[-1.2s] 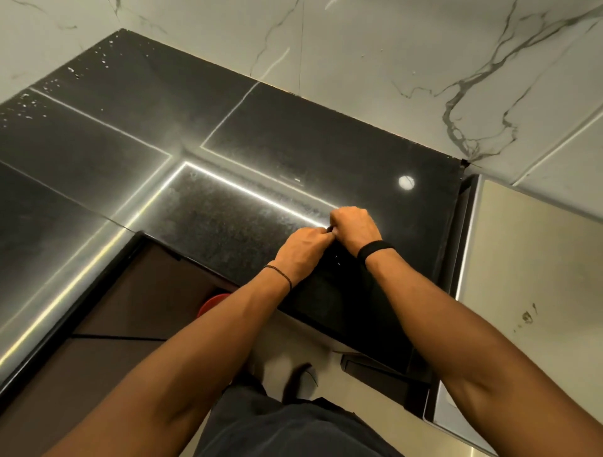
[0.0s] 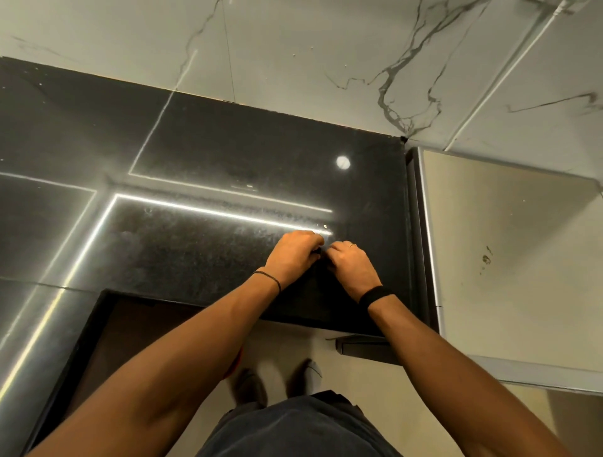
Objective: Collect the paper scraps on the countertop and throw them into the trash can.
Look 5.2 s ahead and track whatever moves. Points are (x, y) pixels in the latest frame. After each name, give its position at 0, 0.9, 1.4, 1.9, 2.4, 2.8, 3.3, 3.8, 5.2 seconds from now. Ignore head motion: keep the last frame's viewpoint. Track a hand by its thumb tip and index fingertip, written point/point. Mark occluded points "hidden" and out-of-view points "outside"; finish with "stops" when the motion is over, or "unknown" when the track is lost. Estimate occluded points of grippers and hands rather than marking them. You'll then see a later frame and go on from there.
small white paper scraps: hidden hidden hidden hidden hidden hidden (312, 233) (312, 246) hidden
small white paper scraps: hidden hidden hidden hidden hidden hidden (356, 224) (319, 246) hidden
left hand: (316, 253)/(316, 247) (319, 258)/(323, 254) (314, 248)/(321, 240) (326, 258)/(332, 255) (321, 241)/(326, 235) (317, 242)/(321, 235) (309, 235)/(312, 228) (303, 251)/(310, 242) (296, 249)/(299, 246)
right hand: (330, 263)/(328, 260) (328, 223)/(326, 224) (343, 225)/(341, 224) (337, 232)/(334, 232) (351, 230)/(348, 229) (349, 229)/(348, 228) (357, 226)/(358, 222) (325, 248)/(320, 245) (313, 238)/(309, 237)

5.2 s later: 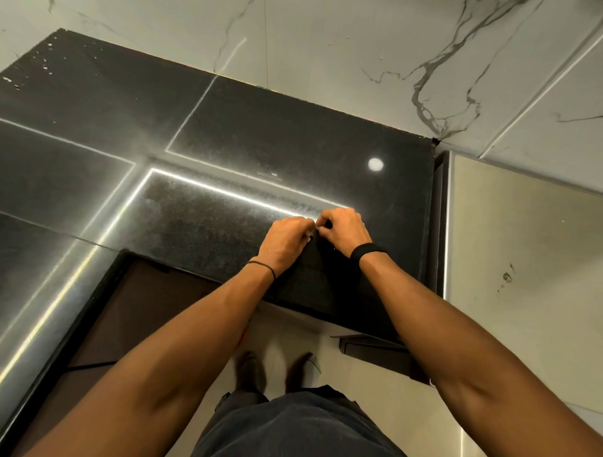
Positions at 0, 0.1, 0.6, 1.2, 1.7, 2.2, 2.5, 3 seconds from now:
small white paper scraps: hidden hidden (302, 223) (285, 229) (164, 323) hidden hidden hidden
small white paper scraps: hidden hidden (328, 213) (301, 230) (181, 314) (203, 320) (210, 322) hidden
left hand: (304, 237)/(308, 234) (303, 236)/(308, 235) (299, 230)/(302, 224) (286, 232)/(280, 224) (166, 325)/(158, 319) (179, 345)/(184, 340) (196, 337)/(193, 331) (197, 333)/(193, 330)
right hand: (322, 229)/(319, 227) (322, 229)/(320, 230) (332, 216)/(330, 215) (302, 233)/(303, 230) (185, 315)/(185, 310) (222, 320)/(222, 314) (210, 325)/(207, 321) (213, 321)/(209, 319)

